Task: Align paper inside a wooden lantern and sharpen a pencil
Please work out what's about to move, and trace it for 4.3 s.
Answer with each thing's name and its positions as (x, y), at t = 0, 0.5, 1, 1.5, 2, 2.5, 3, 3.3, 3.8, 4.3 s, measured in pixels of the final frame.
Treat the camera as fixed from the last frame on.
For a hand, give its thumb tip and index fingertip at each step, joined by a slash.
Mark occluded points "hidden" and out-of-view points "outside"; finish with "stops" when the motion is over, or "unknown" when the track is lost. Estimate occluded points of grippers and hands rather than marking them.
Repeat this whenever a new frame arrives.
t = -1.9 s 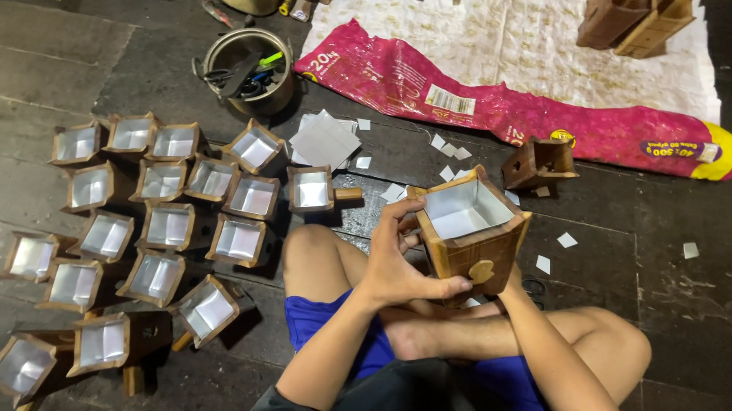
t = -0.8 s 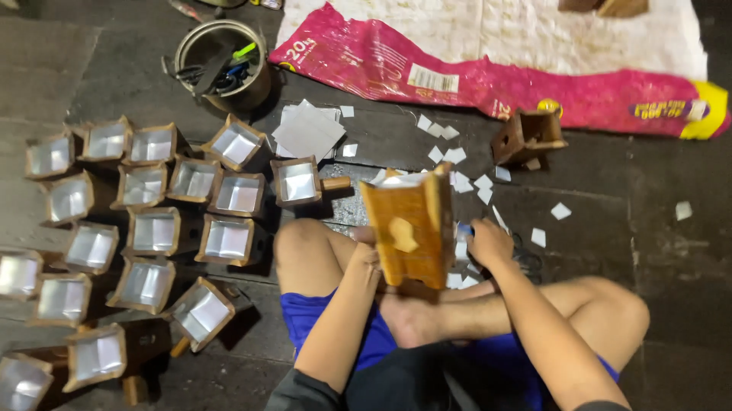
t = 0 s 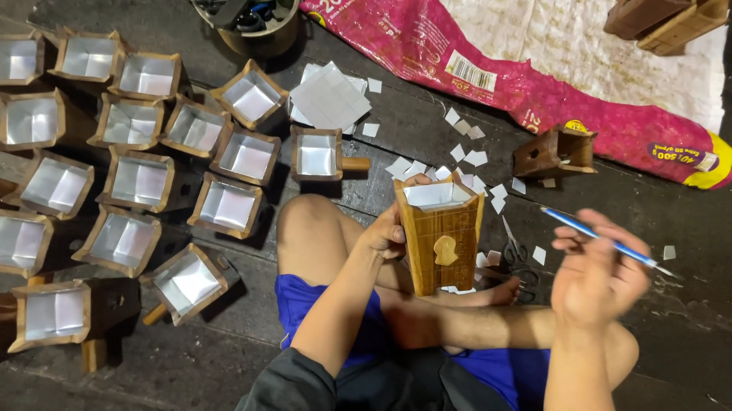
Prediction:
wooden lantern with silver lining: (440, 234) (443, 238) (446, 237) (446, 235) (448, 240) (454, 241) (454, 237) (451, 236) (455, 233) (456, 232)
blue pencil: (606, 242) (563, 264) (547, 235) (519, 216) (504, 197) (528, 200) (543, 201) (513, 203) (593, 222) (572, 236)
left hand: (372, 244)/(408, 206) (406, 245)/(431, 189) (414, 246)/(435, 192) (435, 257)/(441, 189) (435, 260)/(452, 192) (429, 259)/(456, 193) (425, 248)/(450, 195) (425, 249)/(448, 194) (418, 248)/(446, 192) (418, 253)/(449, 192)
right hand: (599, 239)/(605, 234) (543, 263)/(562, 254) (522, 232)/(536, 226) (501, 213)/(505, 213) (482, 203)/(491, 198) (500, 205)/(511, 203) (511, 208)/(523, 205) (490, 213)/(496, 213) (563, 223)/(589, 214) (532, 236)/(550, 230)

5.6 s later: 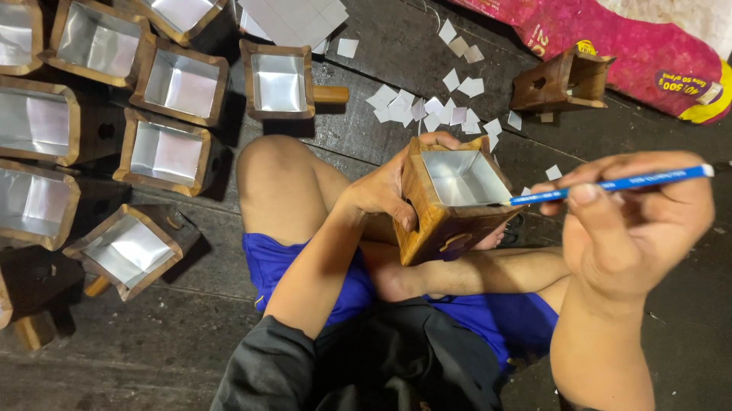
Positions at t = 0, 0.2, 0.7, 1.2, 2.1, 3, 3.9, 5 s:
blue pencil: (612, 186) (611, 194) (581, 203) (601, 194) (544, 201) (621, 233) (620, 225) (606, 218)
left hand: (408, 223)/(456, 146) (408, 226)/(455, 147) (413, 228)/(457, 148) (409, 226)/(454, 146) (414, 229)/(452, 148) (406, 235)/(456, 150) (422, 237)/(459, 147) (406, 238)/(452, 144)
right hand: (579, 184)/(614, 176) (554, 194)/(598, 189) (521, 199)/(556, 196) (541, 189)/(576, 192) (493, 204)/(513, 201) (554, 218)/(602, 221) (591, 196)/(631, 227) (547, 188)/(597, 226)

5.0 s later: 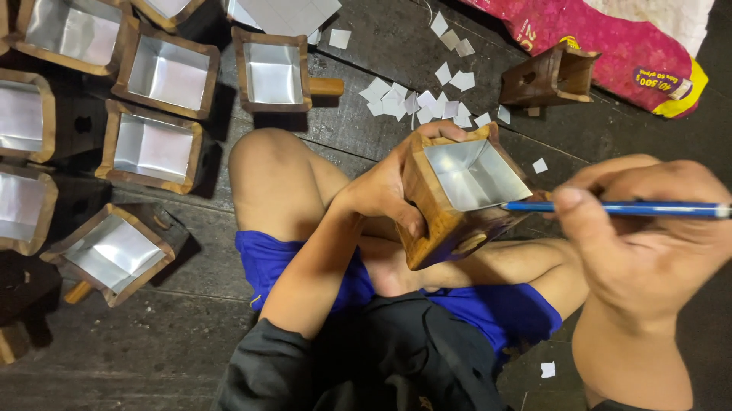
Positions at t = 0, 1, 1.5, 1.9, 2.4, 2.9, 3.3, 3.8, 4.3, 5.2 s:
wooden lantern with silver lining: (467, 194) (467, 195) (458, 202) (462, 199) (472, 200) (473, 179) (467, 162) (476, 157) (477, 147) (407, 119)
blue pencil: (618, 209) (646, 195) (527, 232) (527, 209) (668, 156) (684, 235) (628, 253) (625, 191) (614, 181) (442, 241)
left hand: (415, 232)/(460, 137) (415, 231)/(457, 139) (426, 233)/(473, 148) (427, 230)/(470, 145) (418, 230)/(469, 141) (455, 196)/(460, 126) (473, 187)/(446, 115) (491, 192)/(447, 114) (497, 198)/(455, 123) (450, 201)/(447, 193)
right hand: (558, 180)/(608, 217) (607, 173)/(648, 181) (572, 226)/(508, 212) (556, 204)/(506, 196) (597, 152)/(583, 159) outside/(721, 219) (565, 220)/(584, 224) (570, 157)/(590, 170) (544, 148)/(573, 161) (443, 244)/(437, 242)

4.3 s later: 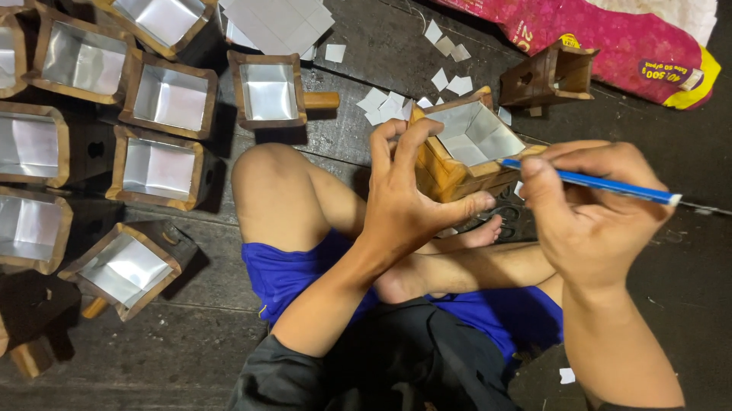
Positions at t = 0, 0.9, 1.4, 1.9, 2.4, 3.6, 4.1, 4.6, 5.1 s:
wooden lantern with silver lining: (469, 154) (409, 127) stops
blue pencil: (600, 184) (442, 248) (276, 175) (275, 193) (226, 214) outside outside (580, 198) (643, 200)
green utility knife: hidden hidden hidden hidden hidden outside (549, 66) (649, 182) (632, 209)
left hand: (487, 205)/(442, 132) (448, 208)/(446, 200) (222, 164)/(259, 127) (215, 176)/(249, 145) (159, 173)/(194, 153) outside (536, 147)/(536, 145) (604, 176)/(613, 147) (656, 221)/(638, 178)
right hand: (530, 154)/(559, 165) (443, 251)/(437, 249) (458, 220)/(462, 205) (458, 213)/(456, 197) (411, 201)/(412, 188) (459, 198)/(454, 186) (563, 80)/(523, 36) (653, 200)/(634, 143) (628, 223)/(635, 162)

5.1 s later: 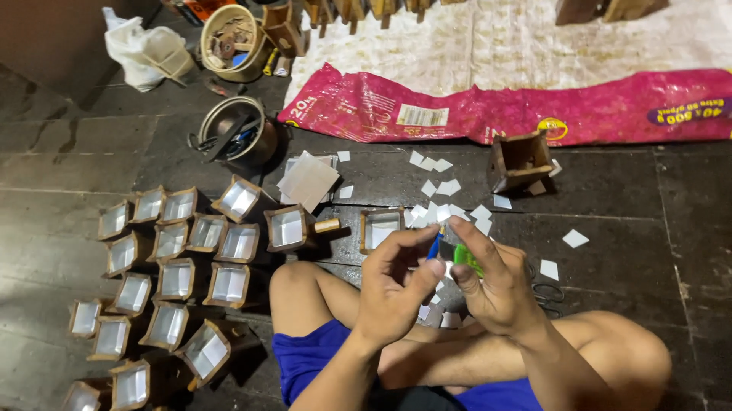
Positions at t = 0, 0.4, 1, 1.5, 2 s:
left hand: (440, 263)/(436, 233) (448, 262)/(445, 239) (447, 257)/(447, 246) (449, 263)/(444, 238) (453, 254)/(451, 242)
right hand: (458, 270)/(454, 222) (459, 267)/(453, 222) (459, 262)/(452, 223) (464, 264)/(455, 211) (473, 259)/(458, 216)

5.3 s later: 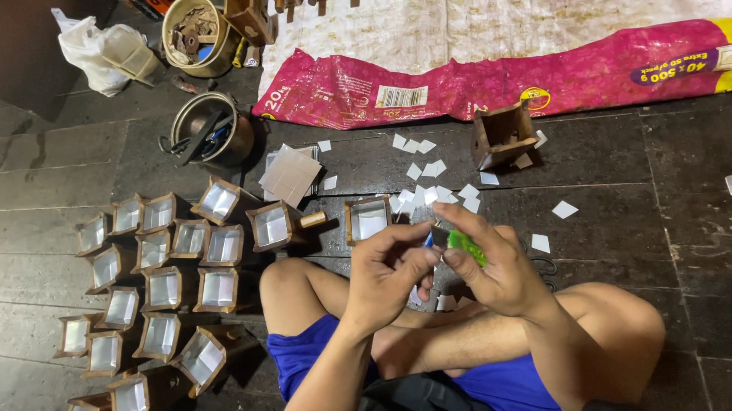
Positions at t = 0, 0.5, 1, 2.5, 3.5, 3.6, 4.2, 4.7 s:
wooden lantern with silver lining: (368, 219) (368, 219) (368, 219) (368, 219) (368, 219) (368, 219) (393, 219) (377, 232)
blue pencil: (429, 242) (433, 241) (431, 242) (431, 246) (435, 282) (441, 279) (458, 280) (475, 315)
green utility knife: hidden hidden (466, 247) (463, 245) (483, 227) stops
left hand: (432, 253)/(431, 227) (435, 245)/(436, 227) (438, 251)/(435, 225) (426, 244)/(436, 223) (406, 253)/(408, 251) (416, 257)/(413, 257) (391, 246)/(375, 203) (382, 249)/(338, 199)

